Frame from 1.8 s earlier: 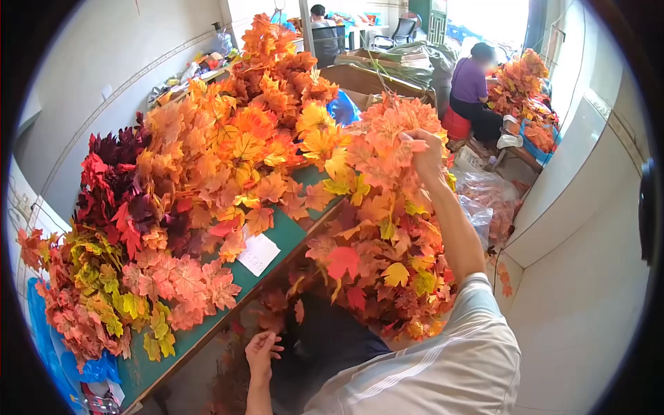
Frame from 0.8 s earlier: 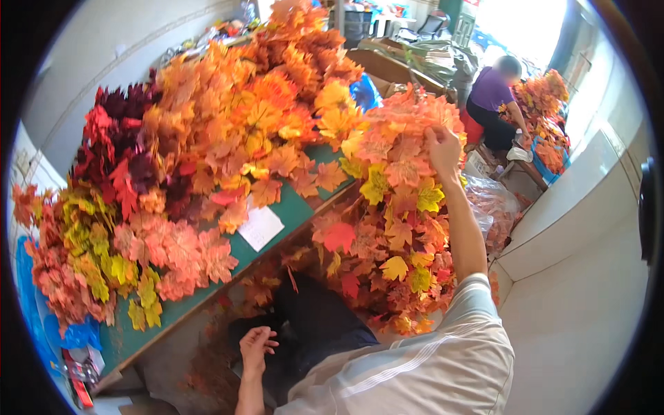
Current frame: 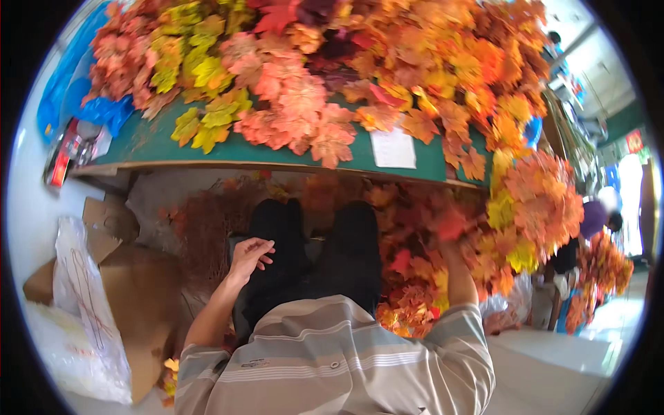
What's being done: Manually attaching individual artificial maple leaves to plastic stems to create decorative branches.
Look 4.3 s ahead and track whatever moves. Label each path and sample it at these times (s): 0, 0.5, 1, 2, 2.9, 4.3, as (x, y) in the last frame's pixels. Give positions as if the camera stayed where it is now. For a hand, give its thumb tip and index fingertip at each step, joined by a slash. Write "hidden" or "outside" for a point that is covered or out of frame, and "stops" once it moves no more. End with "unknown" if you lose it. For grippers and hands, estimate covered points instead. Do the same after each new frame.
long brown plastic stem: (91, 299) (91, 299) (91, 299) (91, 299) (91, 299) (60, 304)
left hand: (267, 244)/(268, 246) (261, 233)/(262, 237) (181, 247)/(184, 249) (95, 308)/(85, 312) (97, 322)/(90, 328) (75, 318)/(78, 310)
right hand: (433, 230)/(435, 224) (434, 231)/(433, 232) (414, 216)/(412, 208) (404, 233)/(406, 224) (403, 220)/(400, 217) (269, 239)/(267, 231)

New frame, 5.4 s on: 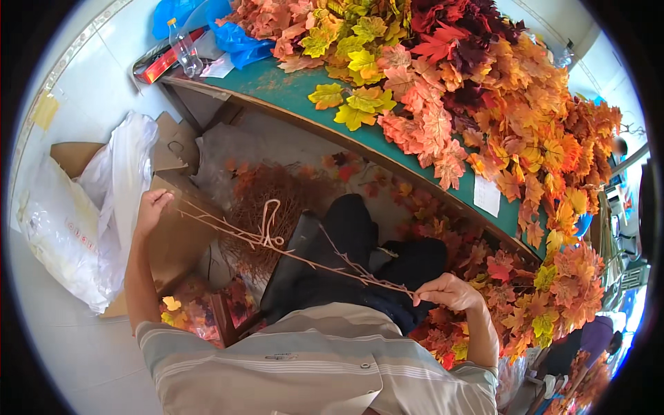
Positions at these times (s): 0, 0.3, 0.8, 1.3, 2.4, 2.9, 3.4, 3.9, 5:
long brown plastic stem: (278, 247) (295, 238) (254, 172) (264, 214) (316, 244) (306, 230) (358, 232) (342, 220) (338, 249)
left hand: (167, 196)/(169, 199) (139, 181)/(140, 185) (192, 171)/(200, 181) (248, 210)/(255, 223) (238, 202)/(240, 216) (226, 209)/(236, 217) (323, 218)/(337, 226) (348, 228)/(351, 231) (289, 209)/(279, 223)
right hand: (422, 294)/(417, 301) (460, 276)/(453, 282) (428, 254)/(434, 235) (309, 232)/(304, 196) (411, 252)/(410, 246) (416, 248)/(417, 245) (388, 265)/(385, 259) (367, 254)/(367, 242) (404, 278)/(397, 286)

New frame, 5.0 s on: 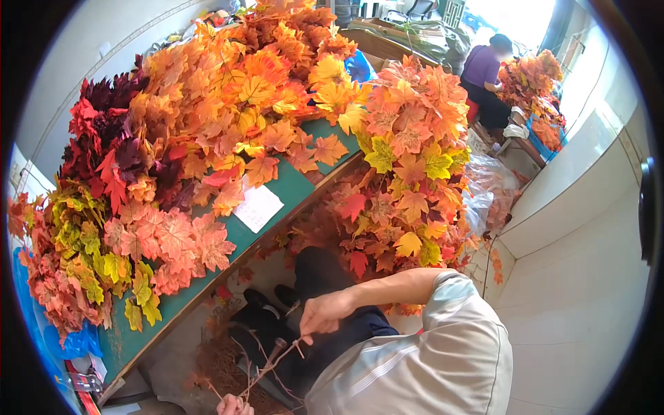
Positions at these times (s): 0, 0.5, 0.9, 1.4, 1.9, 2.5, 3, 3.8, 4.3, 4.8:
long brown plastic stem: (265, 368) (273, 324) (213, 367) (230, 376) (205, 374) (231, 359) (225, 341) (210, 365) (198, 379) (201, 357)
left hand: (217, 393)/(225, 406) (201, 388)/(213, 398) (223, 387)/(236, 396) (213, 383)/(224, 372) (224, 382)/(236, 374) (280, 372)/(277, 366) (210, 341)/(207, 328) (154, 360)/(155, 352) (158, 357)/(158, 348) (176, 339)/(177, 330)
right hand: (305, 334)/(311, 342) (302, 308)/(303, 313) (244, 355)/(242, 349) (278, 307)/(279, 312) (257, 275)/(255, 263) (219, 340)/(220, 349) (250, 336)/(253, 349) (287, 307)/(269, 304) (211, 262)/(196, 264) (171, 217)/(173, 213)

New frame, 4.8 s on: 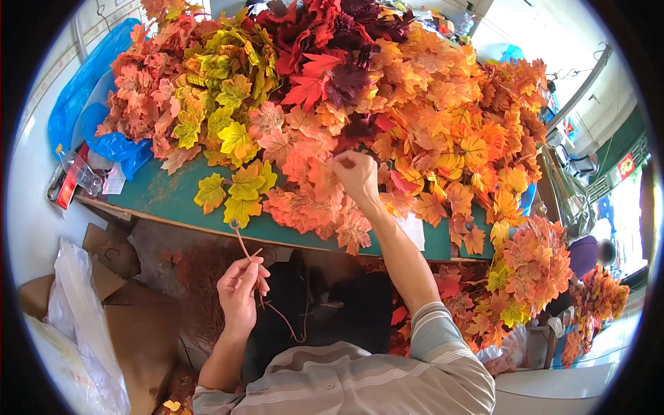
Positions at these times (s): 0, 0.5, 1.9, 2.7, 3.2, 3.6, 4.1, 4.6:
long brown plastic stem: (261, 299) (281, 298) (310, 297) (316, 301) (323, 301) (307, 295) (274, 302) (253, 297)
pink maple leaf sprig: (327, 176) (325, 240) (327, 297) (321, 294) (328, 303) (307, 294) (292, 286) (281, 280)
yellow-green maple leaf sprig: hidden hidden hidden hidden hidden (252, 180) (241, 181) (226, 170)
left hand: (252, 265)/(259, 259) (276, 262)/(284, 255) (313, 285)/(321, 280) (318, 291)/(325, 283) (323, 299)/(329, 289) (301, 303)/(300, 299) (282, 298)/(278, 292) (260, 284)/(258, 277)
right hand: (332, 164)/(335, 161) (343, 260)/(347, 253) (329, 291)/(327, 287) (328, 297)/(327, 291) (331, 300)/(333, 294) (315, 286)/(314, 283) (235, 179)/(236, 172) (239, 161)/(241, 156)

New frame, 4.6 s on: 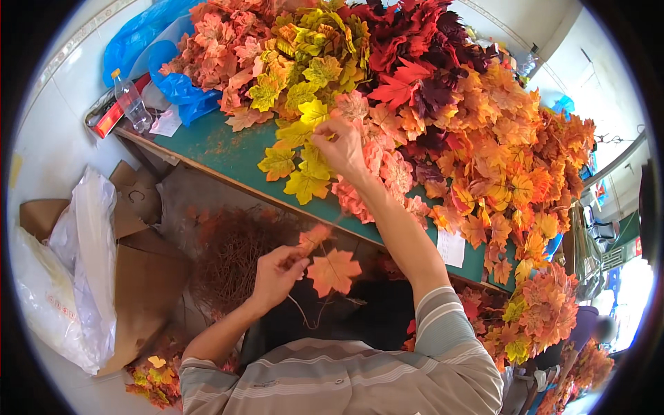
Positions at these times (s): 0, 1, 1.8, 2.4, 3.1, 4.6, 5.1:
long brown plastic stem: (294, 272) (338, 282) (346, 292) (338, 291) (343, 294) (343, 300) (349, 299)
pink maple leaf sprig: (327, 261) (338, 264) (348, 279) (332, 279) (348, 280) (356, 272) (366, 259)
yellow-green maple leaf sprig: (303, 140) (355, 312) (361, 317) (357, 321) (361, 315) (364, 303) (368, 301)
orange maple leaf sprig: hidden hidden hidden hidden hidden (493, 246) (515, 223)
left hand: (305, 261)/(304, 253) (333, 274)/(340, 271) (343, 283)/(348, 278) (333, 290)/(338, 285) (346, 295)/(352, 287) (335, 298)/(345, 295) (346, 299)/(351, 296)
right hand: (317, 136)/(319, 132) (348, 291)/(346, 284) (354, 295)/(352, 290) (349, 296)/(348, 293) (354, 292)/(353, 289) (493, 225)/(494, 222) (516, 223)/(516, 222)

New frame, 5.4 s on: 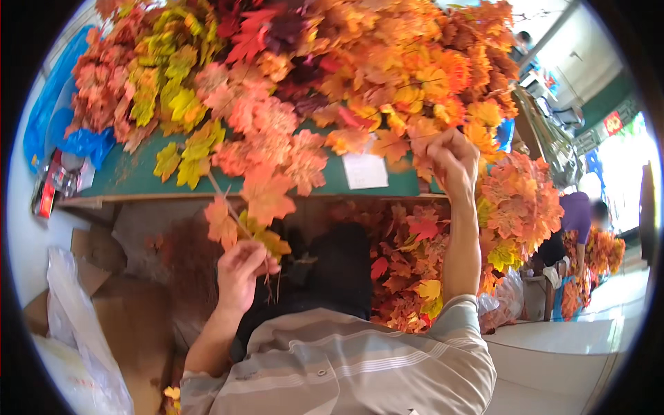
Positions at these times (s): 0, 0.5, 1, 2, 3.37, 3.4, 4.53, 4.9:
long brown plastic stem: (261, 254) (272, 249) (273, 256) (273, 262) (278, 279) (278, 275) (262, 263) (262, 262)
pink maple leaf sprig: (249, 205) (255, 209) (260, 217) (260, 219) (263, 221) (262, 215) (226, 217) (230, 215)
yellow-green maple leaf sprig: (265, 237) (255, 221) (258, 224) (258, 229) (272, 251) (271, 246) (233, 236) (233, 235)
orange maple leaf sprig: (427, 150) (298, 275) (302, 282) (297, 287) (299, 262) (298, 258) (270, 236) (269, 236)
left hand: (260, 250)/(262, 247) (271, 251)/(269, 246) (276, 259)/(274, 254) (273, 264)/(272, 263) (262, 284)/(276, 285) (262, 284)/(276, 285) (256, 268)/(264, 266) (256, 267)/(263, 265)
right hand: (422, 150)/(423, 152) (291, 259)/(291, 256) (291, 265)/(291, 262) (284, 270)/(285, 267) (296, 249)/(296, 252) (296, 248)/(295, 250) (300, 143)/(303, 136) (282, 186)/(284, 143)

